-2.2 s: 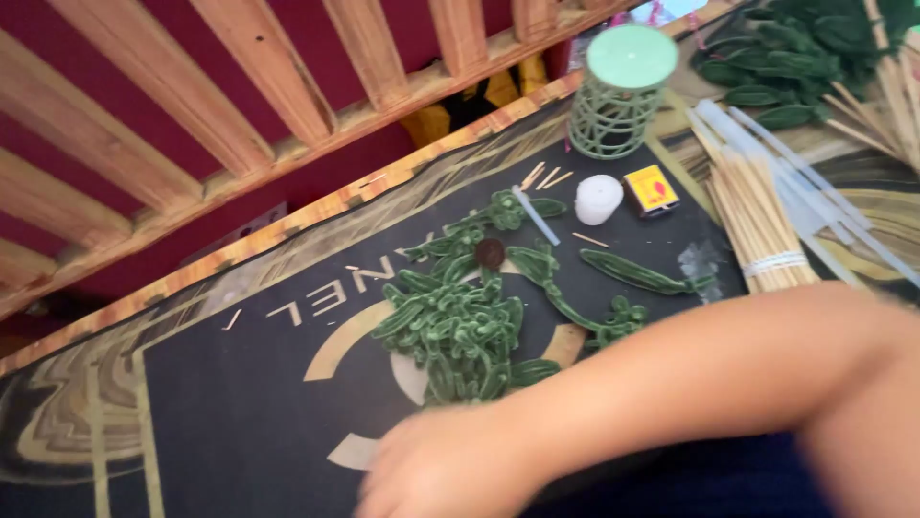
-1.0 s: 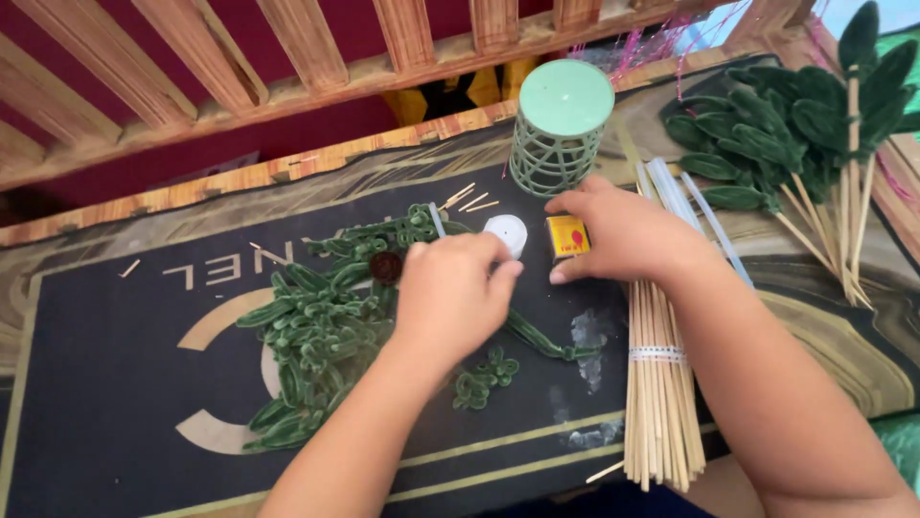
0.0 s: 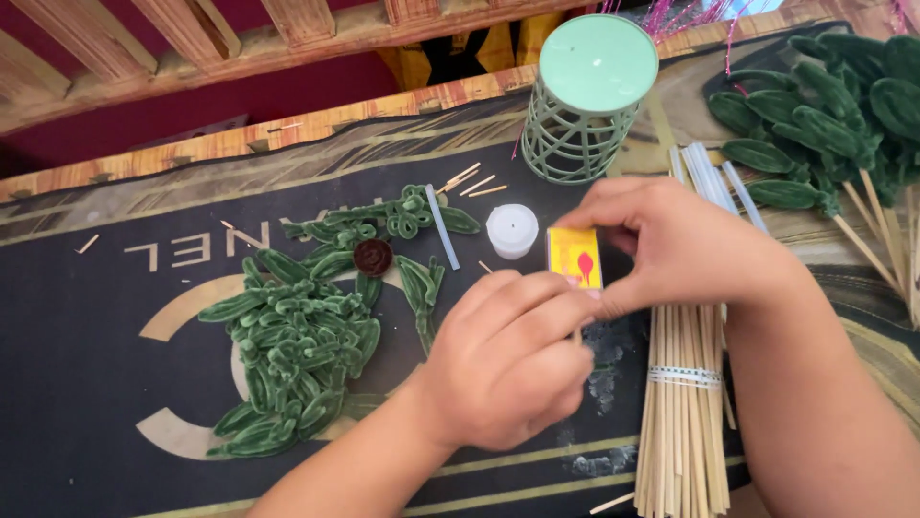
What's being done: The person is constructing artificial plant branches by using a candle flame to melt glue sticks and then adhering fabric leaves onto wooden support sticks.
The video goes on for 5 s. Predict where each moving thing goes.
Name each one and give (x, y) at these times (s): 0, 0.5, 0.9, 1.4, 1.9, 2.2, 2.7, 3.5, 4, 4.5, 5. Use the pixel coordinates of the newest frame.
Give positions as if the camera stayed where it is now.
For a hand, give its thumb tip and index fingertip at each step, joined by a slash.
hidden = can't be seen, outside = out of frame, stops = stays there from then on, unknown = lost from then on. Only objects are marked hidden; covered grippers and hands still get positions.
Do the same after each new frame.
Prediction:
yellow matchbox: (575, 259) (557, 254) (562, 244) (566, 268) (554, 318) stops
wooden matchstick: (576, 334) (525, 272) (476, 211) (475, 199) (480, 221) (482, 225) (484, 226) (482, 225) (483, 224) (471, 222) hidden
left hand: (573, 371)/(576, 352) (499, 259)/(518, 267) (460, 213)/(463, 205) (455, 206)/(459, 199) (458, 226)/(469, 202) (457, 226)/(472, 209) (463, 228)/(473, 210) (464, 229)/(474, 212) (460, 228)/(472, 211) (449, 224)/(460, 210) (424, 236)/(447, 246)
right hand: (575, 313)/(551, 237) (573, 310)/(538, 217) (577, 292)/(547, 213) (591, 312)/(545, 238) (580, 353)/(526, 297) (577, 355)/(525, 300) (575, 354)/(532, 305) (576, 355)/(531, 300) (575, 353)/(532, 302) stops

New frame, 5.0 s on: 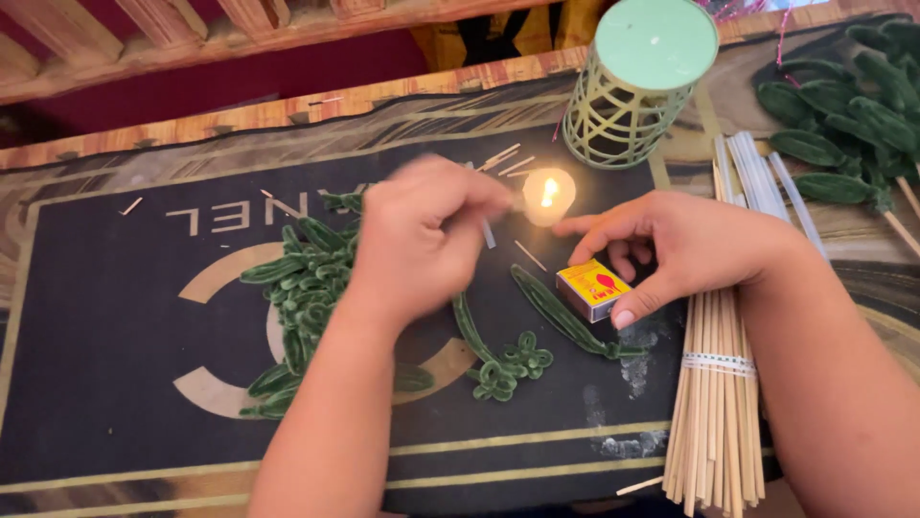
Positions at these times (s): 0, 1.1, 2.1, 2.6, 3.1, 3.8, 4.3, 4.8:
yellow matchbox: (594, 289) (580, 281) (627, 254) (762, 64) (706, 113) stops
small white candle: (548, 197) (534, 172) (535, 157) stops
short translucent glue stick: (487, 233) (487, 233) (456, 134) (459, 144) (476, 139) (493, 156) stops
left hand: (479, 200)/(503, 210) (406, 152)/(403, 147) (476, 178)/(477, 172) (477, 161)/(481, 135) (472, 146)/(479, 122) (495, 155)/(502, 137) stops
right hand: (616, 325)/(572, 275) (605, 304)/(564, 265) (659, 293)/(608, 224) (823, 35)/(762, 52) (747, 74)/(757, 71) (748, 71)/(765, 86) (760, 71)/(777, 88) (755, 71)/(778, 89)

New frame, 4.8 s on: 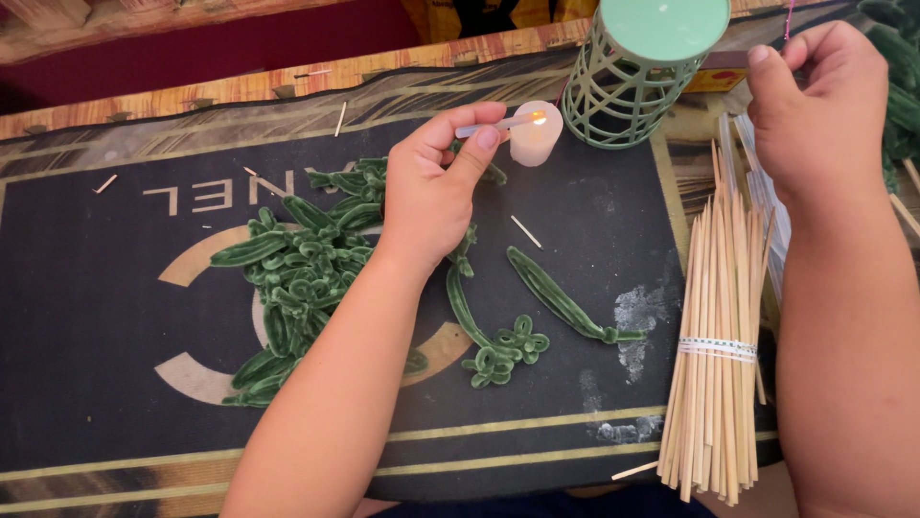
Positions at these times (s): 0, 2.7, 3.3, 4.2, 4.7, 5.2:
wooden skewer: hidden hidden hidden (674, 398) (674, 315) (674, 220)

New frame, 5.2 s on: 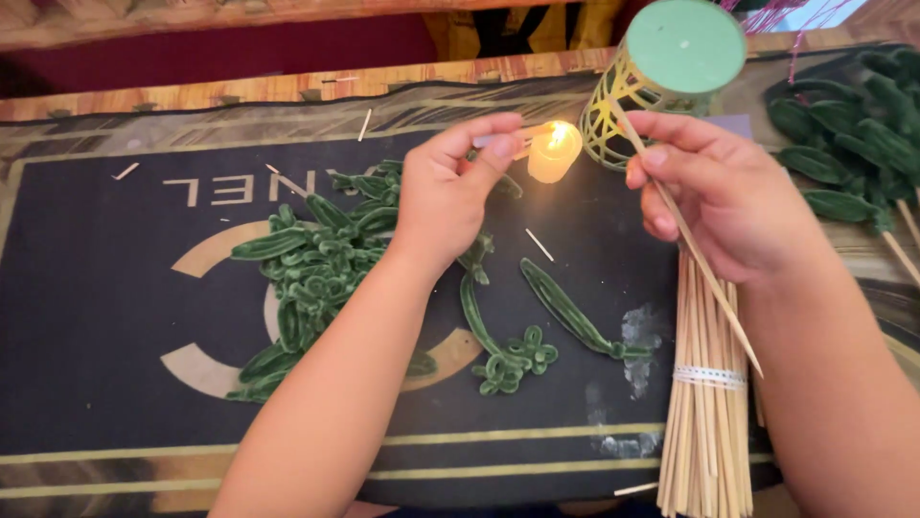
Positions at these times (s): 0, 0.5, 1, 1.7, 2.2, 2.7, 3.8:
short translucent glue stick: (513, 135) (489, 145) (510, 167) (408, 124) (461, 131) (372, 109) (374, 117)
wooden skewer: (687, 237) (657, 276) (666, 287) (682, 275) (693, 253) stops
left hand: (509, 141)/(516, 123) (502, 139)/(482, 139) (536, 166)/(511, 166) (435, 111)/(439, 96) (444, 213)/(479, 154) (417, 214)/(400, 120) (381, 218)/(403, 142)
right hand: (646, 160)/(625, 124) (598, 217)/(574, 193) (591, 229)/(570, 208) (612, 216)/(592, 187) (639, 184)/(623, 156) stops

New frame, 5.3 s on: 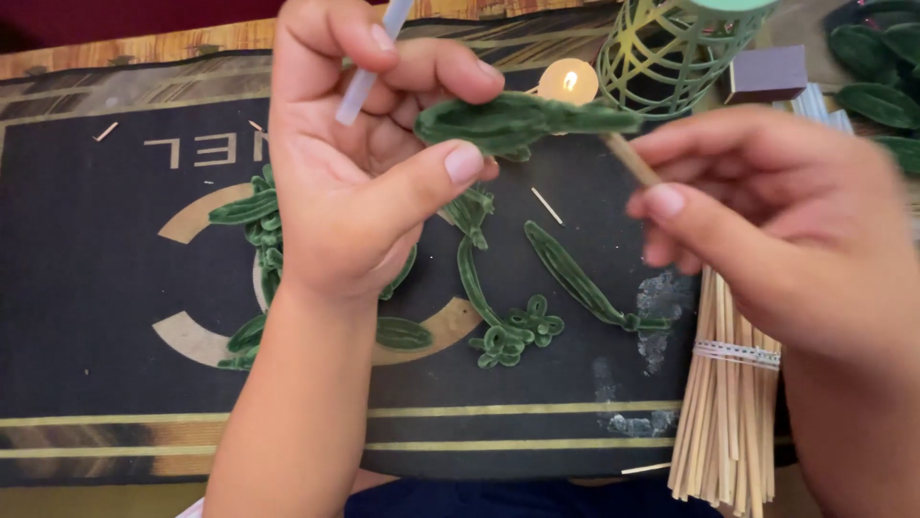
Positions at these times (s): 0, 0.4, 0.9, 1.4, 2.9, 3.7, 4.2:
short translucent glue stick: (374, 60) (415, 78) (456, 93) (499, 104) (508, 120) (500, 119) (502, 112)
wooden skewer: (654, 180) (716, 225) (687, 209) (694, 201) (709, 206) (704, 216) (682, 188)
green fuzzy leaf: (515, 121) (537, 148) (553, 154) (574, 159) (569, 150) (561, 173) (569, 152)
left hand: (473, 159)/(383, 65) (485, 157)/(415, 101) (500, 147)/(461, 122) (527, 157)/(506, 147) (543, 126)/(497, 122) (536, 125)/(484, 125) (536, 117)/(490, 117)
right hand: (644, 197)/(631, 154) (651, 204)/(630, 180) (637, 204)/(627, 174) (599, 191)/(652, 176) (604, 178)/(658, 192) (592, 194)/(653, 214) (599, 174)/(656, 180)

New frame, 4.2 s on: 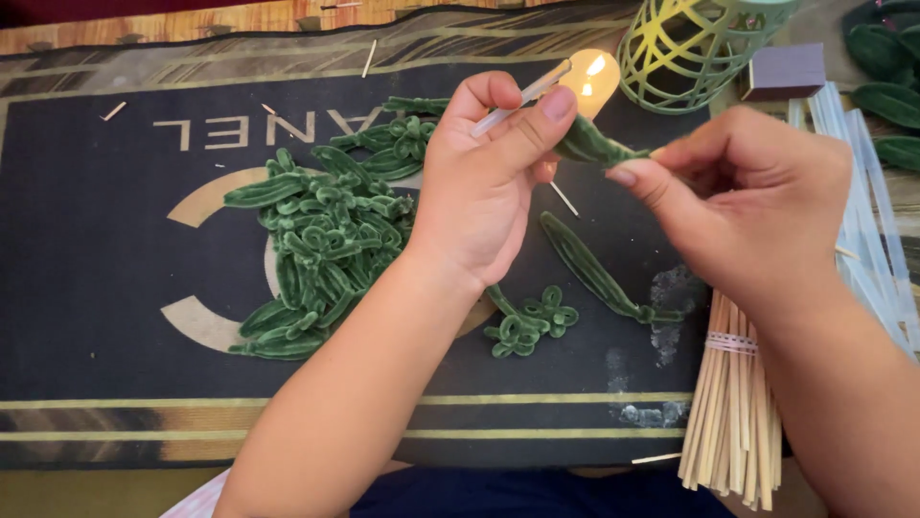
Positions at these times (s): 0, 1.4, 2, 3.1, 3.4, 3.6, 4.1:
wooden skewer: (697, 180) (684, 178) (670, 175) (661, 183) (658, 184) (653, 190) (645, 193)
left hand: (558, 103)/(509, 103) (561, 111)/(514, 106) (570, 120)/(522, 113) (564, 118)/(516, 114) stops
right hand: (614, 164)/(672, 172) (615, 162)/(630, 151) (618, 170)/(633, 158) (645, 169)/(616, 156) (635, 168)/(616, 149) (633, 176)/(611, 157) (621, 196)/(613, 160)

